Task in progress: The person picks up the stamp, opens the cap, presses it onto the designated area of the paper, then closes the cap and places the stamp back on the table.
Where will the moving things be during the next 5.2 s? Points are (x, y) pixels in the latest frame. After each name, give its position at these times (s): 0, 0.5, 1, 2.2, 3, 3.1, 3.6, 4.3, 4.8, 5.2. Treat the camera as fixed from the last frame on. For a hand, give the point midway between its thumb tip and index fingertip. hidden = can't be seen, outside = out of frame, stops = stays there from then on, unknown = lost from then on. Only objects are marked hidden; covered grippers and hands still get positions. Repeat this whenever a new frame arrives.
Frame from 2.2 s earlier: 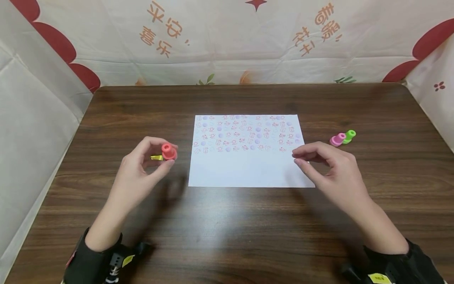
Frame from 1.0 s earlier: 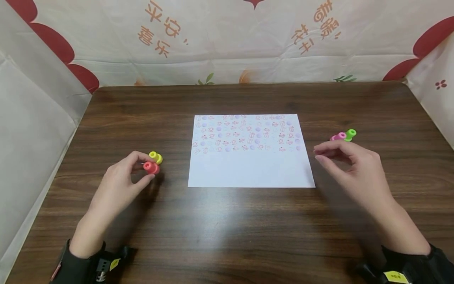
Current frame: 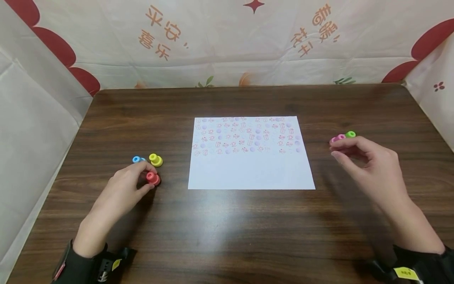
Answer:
pink stamp: (338, 138) (338, 138) (338, 138) (332, 143) (304, 143) (301, 144) (280, 152) (254, 163) (249, 167) (249, 165)
pink stamp cap: (334, 145) (334, 145) (334, 145) (326, 146) (295, 144) (291, 145) (270, 151) (245, 163) (239, 167) (240, 165)
left hand: (162, 180) (161, 180) (160, 179) (171, 174) (218, 171) (222, 171) (239, 169) (250, 163) (255, 167) (254, 166)
right hand: (340, 150) (353, 141) (353, 137) (340, 141) (311, 144) (307, 145) (286, 154) (262, 166) (257, 169) (257, 168)

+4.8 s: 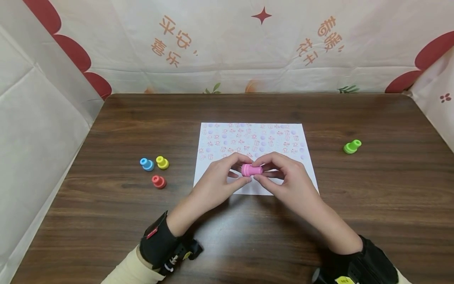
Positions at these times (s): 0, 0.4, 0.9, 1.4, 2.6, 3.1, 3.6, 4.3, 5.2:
pink stamp: (253, 170) (254, 169) (255, 170) (253, 171) (278, 161) (274, 162) (264, 162) (241, 161) (203, 160)
pink stamp cap: (244, 170) (245, 169) (246, 170) (245, 170) (225, 162) (220, 162) (211, 163) (199, 161) (193, 162)
left hand: (259, 171) (258, 171) (258, 171) (256, 172) (236, 164) (231, 164) (222, 166) (211, 164) (203, 162)
right hand: (261, 174) (262, 173) (261, 172) (260, 174) (284, 164) (282, 164) (272, 163) (248, 160) (210, 159)

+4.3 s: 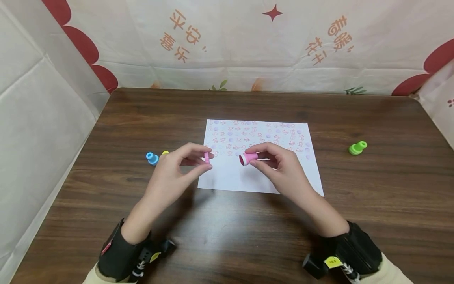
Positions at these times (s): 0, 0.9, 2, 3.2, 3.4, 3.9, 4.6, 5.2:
pink stamp: (248, 159) (209, 156) (208, 157) (209, 158) (208, 157) (206, 159) (229, 152) (238, 160)
pink stamp cap: (207, 158) (201, 158) (203, 154) (207, 155) (205, 154) (202, 159) (204, 157) (222, 159)
left hand: (219, 161) (212, 159) (214, 156) (217, 156) (217, 156) (213, 160) (216, 158) (233, 161)
right hand: (255, 158) (216, 155) (211, 155) (213, 158) (212, 158) (210, 158) (234, 153) (245, 160)

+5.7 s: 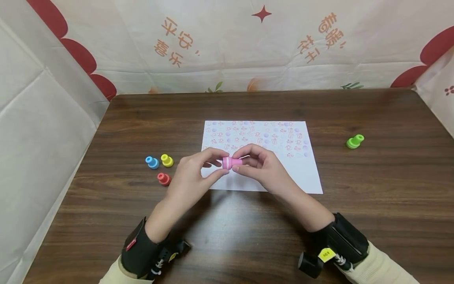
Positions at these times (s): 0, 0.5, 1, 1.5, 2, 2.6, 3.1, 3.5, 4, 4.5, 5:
pink stamp: (233, 163) (236, 167) (231, 165) (215, 158) (176, 144) (136, 138) (131, 150) (136, 159) (139, 163) stops
pink stamp cap: (225, 163) (227, 166) (223, 166) (206, 159) (173, 149) (142, 140) (137, 151) (142, 160) (143, 166) stops
green stamp: (355, 141) (355, 141) (355, 141) (355, 141) (355, 141) (355, 141) (355, 141) (355, 141) (355, 141) (355, 145) (342, 144)
green stamp cap: (352, 144) (352, 144) (352, 144) (352, 144) (352, 144) (352, 144) (352, 144) (352, 144) (352, 144) (349, 148) (334, 144)
left hand: (235, 164) (238, 166) (235, 165) (219, 159) (185, 143) (149, 136) (141, 150) (146, 159) (149, 163) (147, 156) (152, 144)
right hand: (240, 164) (242, 165) (245, 163) (261, 157) (296, 144) (345, 128) (363, 127) (368, 128) (363, 138) (363, 143) (353, 143)

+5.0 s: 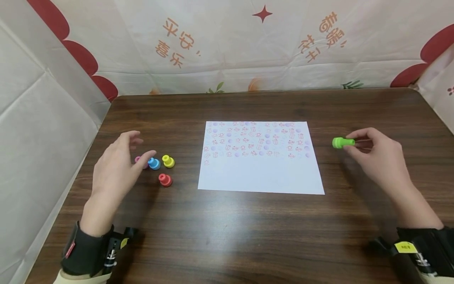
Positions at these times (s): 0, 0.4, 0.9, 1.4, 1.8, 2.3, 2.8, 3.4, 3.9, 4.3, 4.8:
green stamp: (344, 143) (324, 147) (294, 157) (265, 169) (261, 171) (269, 167) (244, 163) (217, 158) (213, 158) stops
green stamp cap: (336, 143) (315, 147) (285, 157) (257, 170) (253, 172) (223, 159) (206, 156) (199, 157) (198, 156) (197, 155) (201, 155)
left hand: (154, 144) (179, 144) (227, 155) (262, 169) (261, 173) (231, 161) (215, 157) (210, 158) unknown
right hand: (355, 142) (334, 148) (304, 159) (277, 171) (267, 171) (277, 167) (250, 165) (224, 160) (219, 160) stops

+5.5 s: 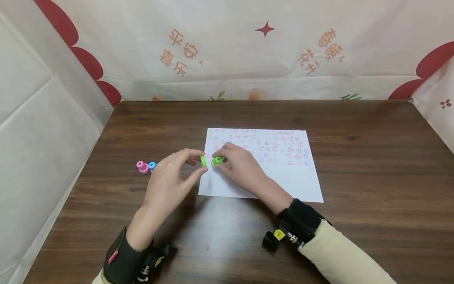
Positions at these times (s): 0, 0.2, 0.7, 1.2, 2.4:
green stamp: (217, 161) (225, 155) (231, 159) (230, 167) (154, 132)
green stamp cap: (204, 162) (204, 159) (216, 159) (222, 168) (151, 137)
left hand: (212, 163) (213, 160) (225, 161) (230, 169) (162, 134)
right hand: (222, 162) (230, 156) (237, 160) (236, 169) (267, 164)

